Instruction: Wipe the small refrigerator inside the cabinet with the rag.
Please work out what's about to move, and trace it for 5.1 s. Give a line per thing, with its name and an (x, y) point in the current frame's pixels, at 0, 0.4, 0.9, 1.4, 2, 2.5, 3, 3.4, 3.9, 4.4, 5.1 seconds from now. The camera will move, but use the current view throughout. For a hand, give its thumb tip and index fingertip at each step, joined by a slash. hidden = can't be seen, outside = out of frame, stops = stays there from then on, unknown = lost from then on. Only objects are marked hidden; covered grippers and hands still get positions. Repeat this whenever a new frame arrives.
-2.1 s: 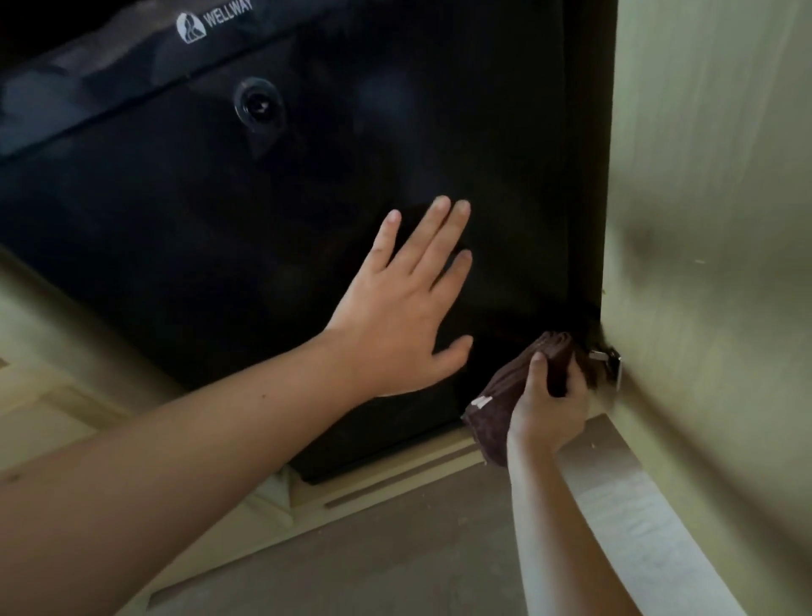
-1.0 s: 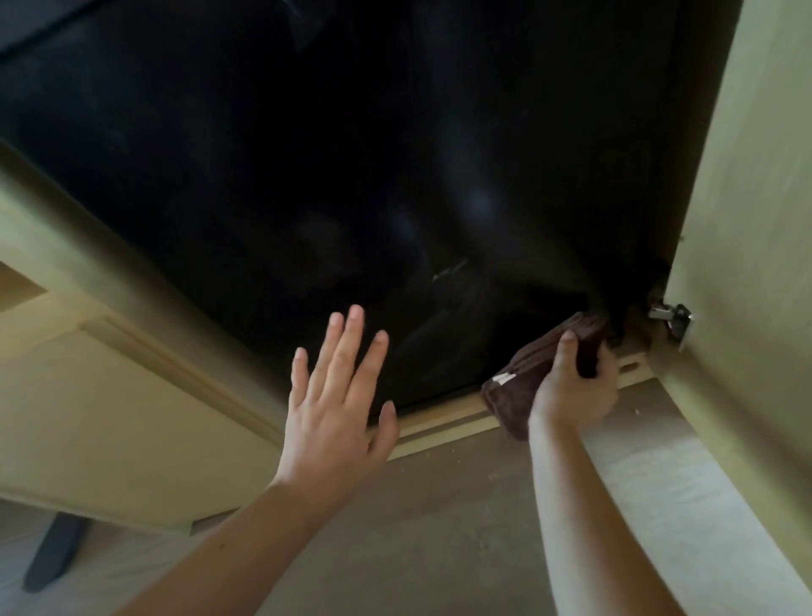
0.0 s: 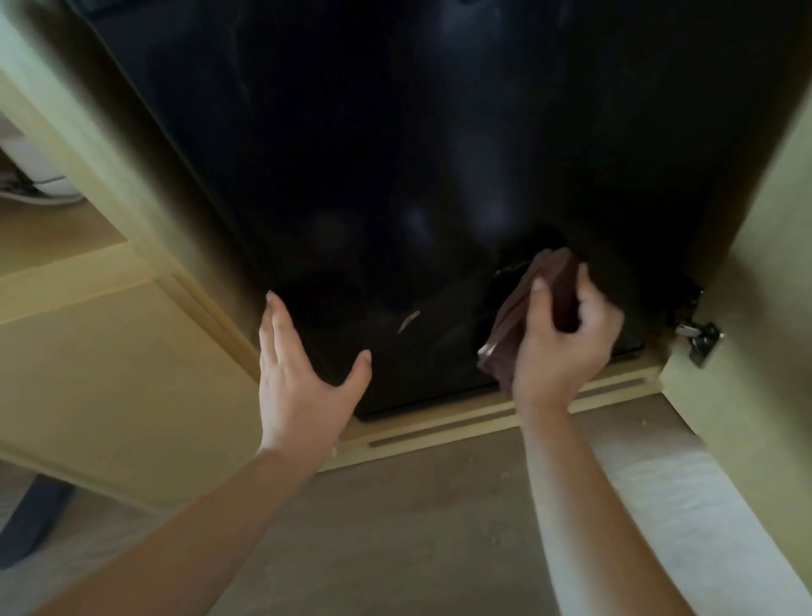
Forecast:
folded brown rag: (527, 315) (519, 366) (524, 321) (485, 345) (466, 352) (397, 407) (386, 409) (427, 318) (371, 310) (354, 375) (323, 358)
left hand: (370, 350)/(267, 284) (368, 351)/(273, 278) (368, 353)/(274, 279) (375, 352)/(276, 279) (377, 358)/(275, 278) (333, 382)/(272, 284) (331, 369)/(272, 281) (334, 370)/(272, 283) (273, 408)/(241, 318) (255, 430)/(225, 335) (254, 436)/(220, 342)
right hand: (536, 284)/(574, 266) (558, 321)/(585, 312) (553, 273)/(591, 258) (493, 301)/(527, 277) (474, 317)/(505, 289) (398, 369)/(420, 340) (381, 371)/(402, 342) (420, 292)/(450, 261) (356, 291)/(380, 257) (339, 351)/(355, 316) (305, 343)/(317, 309)

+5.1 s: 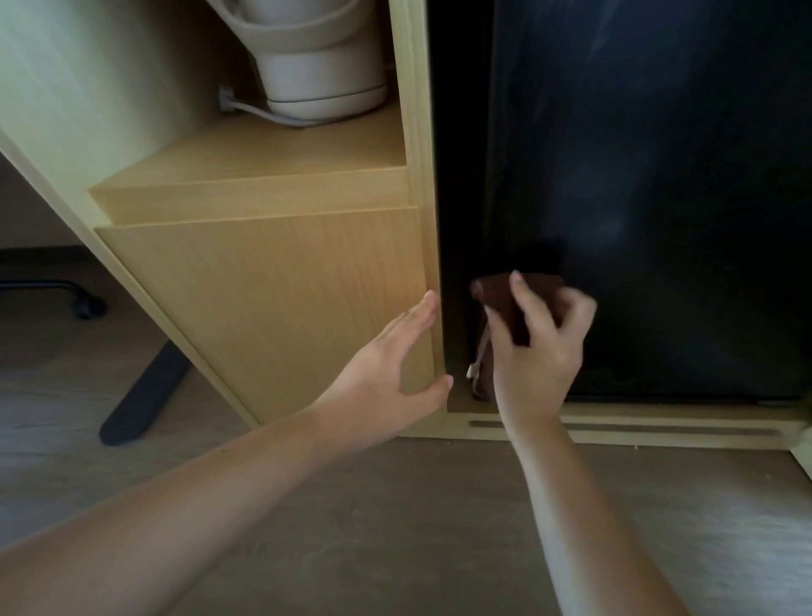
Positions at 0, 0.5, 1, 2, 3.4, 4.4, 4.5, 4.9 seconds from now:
folded brown rag: (507, 324) (513, 404) (534, 413) (595, 381) (513, 390) (539, 415) (505, 411) (593, 440)
left hand: (452, 379)/(435, 283) (485, 365)/(450, 278) (511, 352)/(477, 262) (520, 351)/(477, 261) (461, 352)/(477, 267) (467, 355)/(477, 267) (468, 354)/(477, 268) (524, 358)/(483, 270)
right hand: (492, 306)/(515, 275) (498, 412)/(502, 384) (530, 385)/(547, 366) (587, 363)/(610, 353) (502, 380)/(517, 364) (528, 402)/(541, 386) (493, 406)/(505, 390) (610, 398)/(629, 384)

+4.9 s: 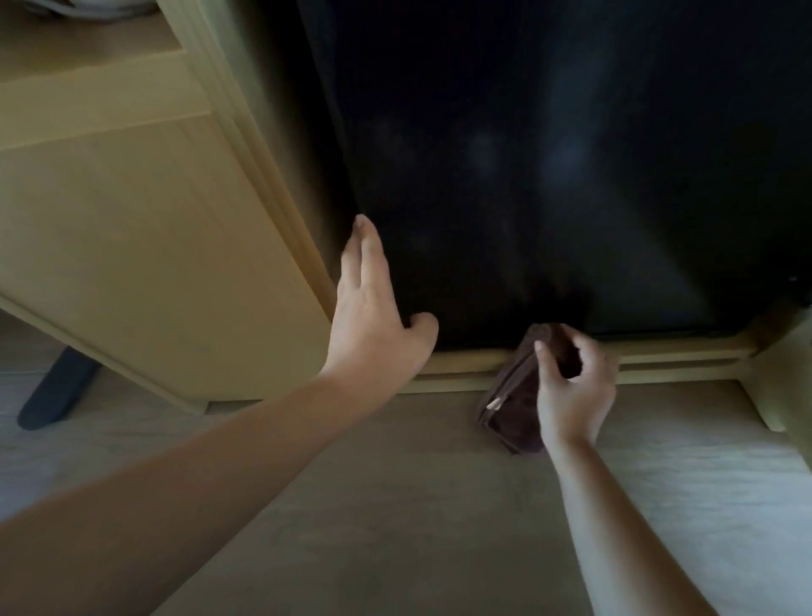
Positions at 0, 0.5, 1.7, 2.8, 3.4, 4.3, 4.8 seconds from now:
folded brown rag: (523, 387) (493, 371) (554, 368) (654, 375) (545, 385) (566, 362) (547, 349)
left hand: (424, 306)/(363, 201) (478, 295)/(368, 208) (479, 283)/(366, 200) (471, 284)/(365, 201) (444, 304)/(369, 200) (430, 307)/(367, 201) (420, 298)/(365, 200)
right hand: (541, 341)/(563, 324) (491, 346)/(508, 332) (574, 341)/(592, 336) (708, 331)/(729, 330) (585, 342)/(596, 337) (603, 318)/(618, 309) (586, 285)/(605, 266)

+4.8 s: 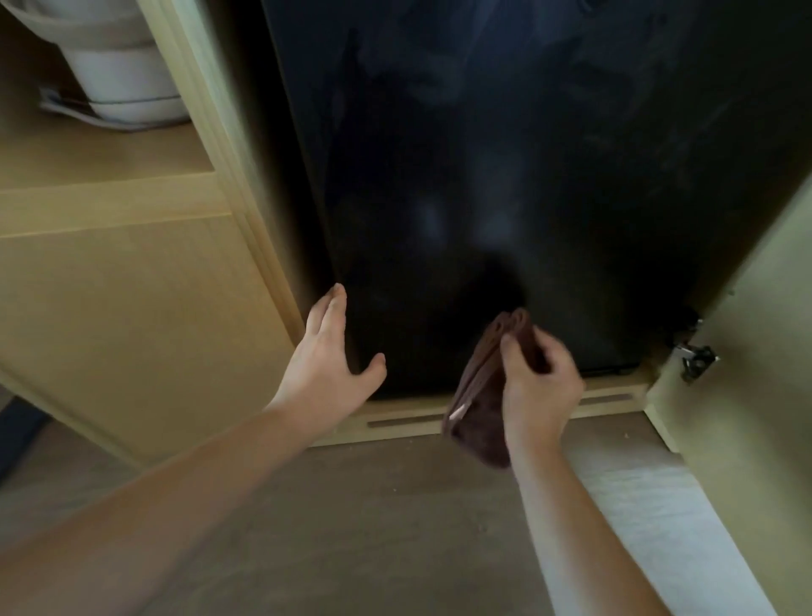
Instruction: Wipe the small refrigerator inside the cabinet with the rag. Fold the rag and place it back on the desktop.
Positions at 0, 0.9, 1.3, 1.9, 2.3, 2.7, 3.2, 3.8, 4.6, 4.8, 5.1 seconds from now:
folded brown rag: (487, 387) (441, 403) (477, 379) (489, 326) hidden hidden hidden hidden hidden hidden hidden
left hand: (385, 349)/(340, 272) (378, 319)/(324, 233) (380, 332)/(362, 269) (389, 297)/(395, 265) (192, 50)/(238, 81) unknown
right hand: (512, 335)/(524, 320) (444, 352)/(459, 338) (478, 332)/(492, 302) (500, 291)/(508, 254) (494, 149)/(505, 50) unknown

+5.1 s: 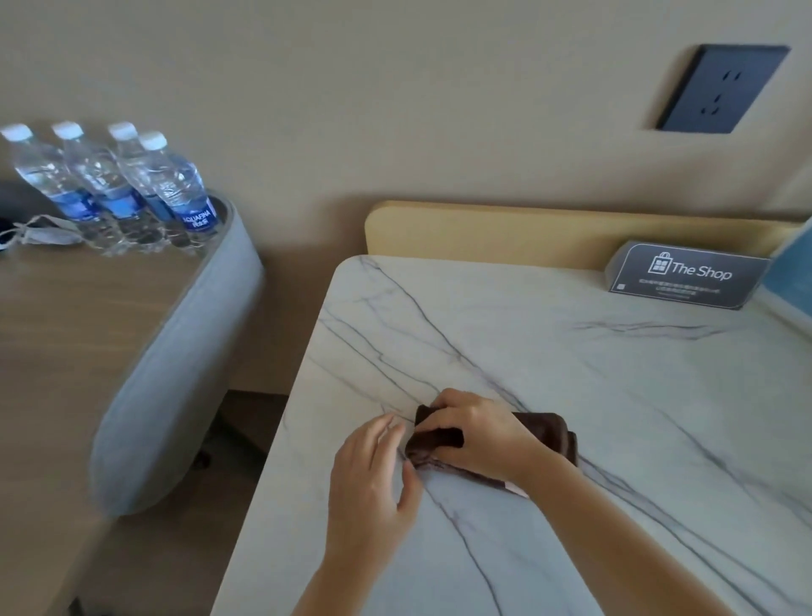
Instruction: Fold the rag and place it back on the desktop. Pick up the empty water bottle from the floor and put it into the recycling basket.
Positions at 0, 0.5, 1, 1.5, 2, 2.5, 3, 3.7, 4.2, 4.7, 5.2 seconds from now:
folded brown rag: (492, 447) (494, 449) (495, 444) (468, 382) (438, 306) (428, 273) stops
left hand: (406, 458)/(405, 425) (457, 460)/(450, 422) (475, 478)/(462, 432) (453, 405)/(441, 373) (422, 316)/(416, 295) (415, 281)/(410, 264) (405, 304)/(401, 279) (456, 486)/(439, 456) outside outside outside
right hand: (427, 450)/(413, 431) (531, 466)/(530, 421) (542, 472)/(526, 448) (508, 390)/(499, 380) (463, 323)/(465, 301) (453, 298)/(452, 274) (458, 309)/(458, 281) (529, 478)/(528, 452) outside/(631, 592) outside outside

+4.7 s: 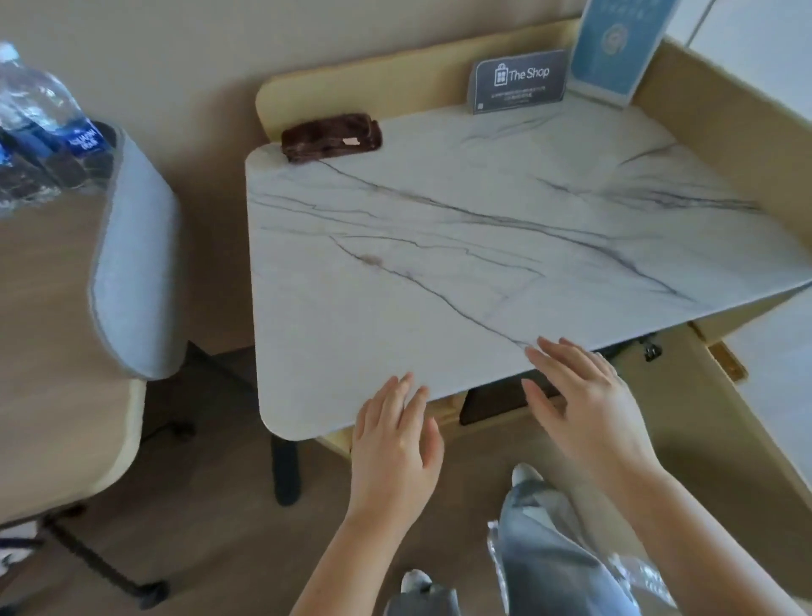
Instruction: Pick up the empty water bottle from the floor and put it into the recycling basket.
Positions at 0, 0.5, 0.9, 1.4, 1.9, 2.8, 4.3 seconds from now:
empty clear plastic bottle: hidden (545, 559) (545, 559) (545, 559) (545, 559) (527, 556) outside
left hand: (431, 418)/(426, 393) (555, 515)/(557, 480) outside/(697, 615) outside outside/(615, 605) (561, 590)/(536, 559) outside
right hand: (530, 382)/(530, 354) (693, 549)/(704, 517) outside outside outside outside outside

